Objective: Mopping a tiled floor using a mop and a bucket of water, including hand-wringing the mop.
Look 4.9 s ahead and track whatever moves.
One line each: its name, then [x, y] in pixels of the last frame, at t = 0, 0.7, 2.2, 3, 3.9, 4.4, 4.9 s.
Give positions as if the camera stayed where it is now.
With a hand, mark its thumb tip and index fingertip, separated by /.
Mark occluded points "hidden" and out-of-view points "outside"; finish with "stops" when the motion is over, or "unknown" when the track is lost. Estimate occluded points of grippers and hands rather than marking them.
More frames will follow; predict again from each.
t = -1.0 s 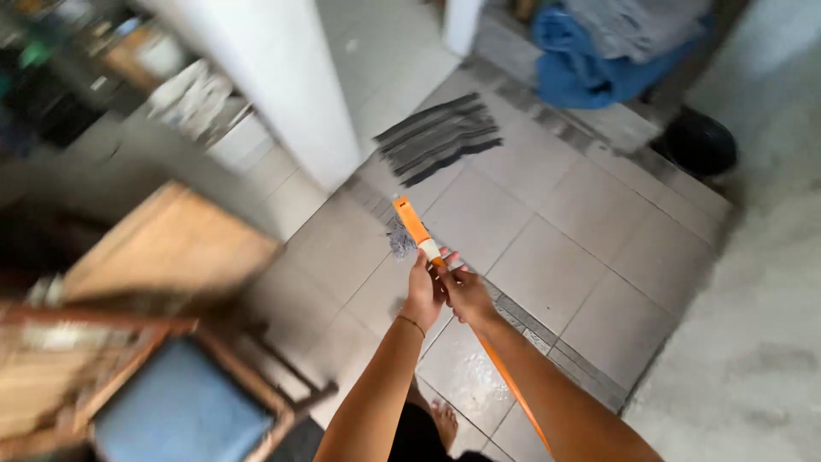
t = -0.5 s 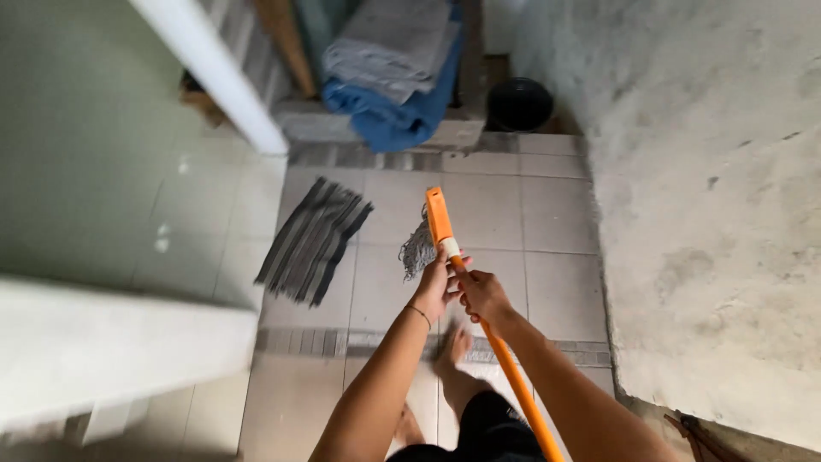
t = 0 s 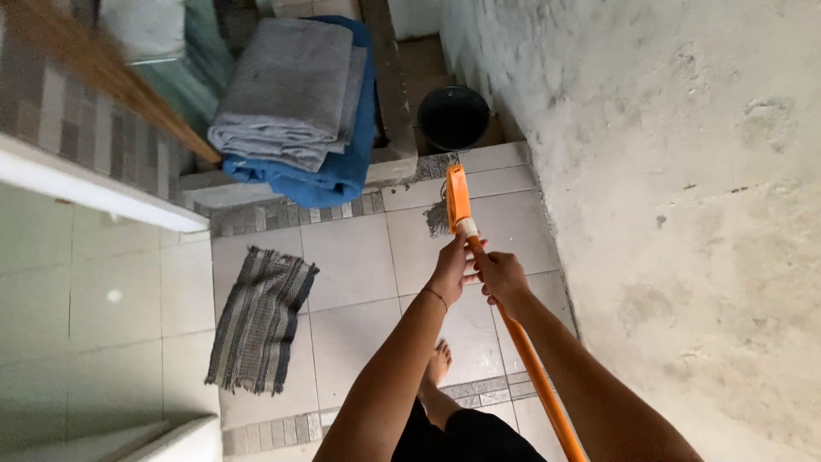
orange-handled string mop: [473, 241] [496, 81] [464, 131] [468, 71] [515, 153] [541, 284] [541, 369]
black plastic bucket: [453, 117] [453, 117] [453, 125] [464, 65] [530, 133] [540, 283] [545, 370]
left hand: [460, 227]/[480, 237] [490, 70]/[502, 88] [468, 164]/[462, 164] [478, 84]/[465, 81] [509, 143]/[508, 133] [521, 282]/[516, 277] [521, 360]/[517, 354]
right hand: [474, 248]/[474, 276] [498, 77]/[492, 97] [462, 135]/[465, 139] [467, 74]/[472, 89] [506, 148]/[497, 164] [524, 276]/[525, 290] [527, 357]/[526, 372]

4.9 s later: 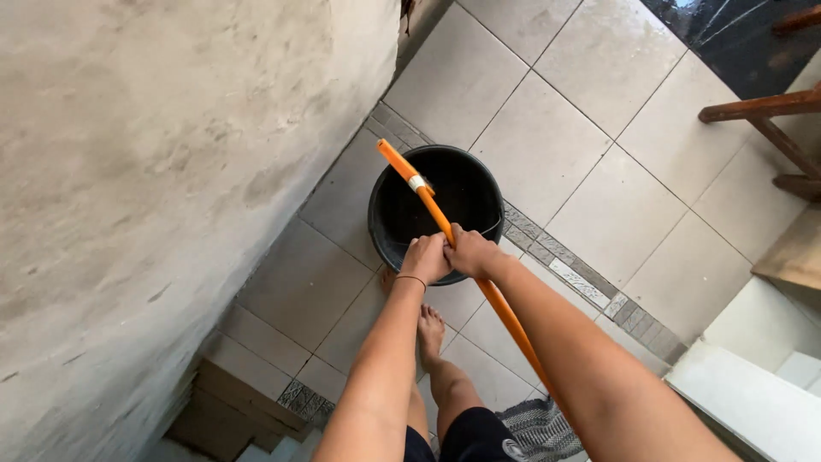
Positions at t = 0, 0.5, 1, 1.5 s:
orange-handled string mop: [439, 218] [460, 211] [482, 254] [497, 288]
black plastic bucket: [436, 213] [448, 199] [448, 210] [448, 210]
left hand: [450, 255]/[445, 258] [463, 251]/[457, 244] [553, 313]/[511, 262] [570, 355]/[538, 308]
right hand: [442, 251]/[453, 227] [468, 246]/[472, 219] [507, 293]/[502, 262] [515, 343]/[514, 322]

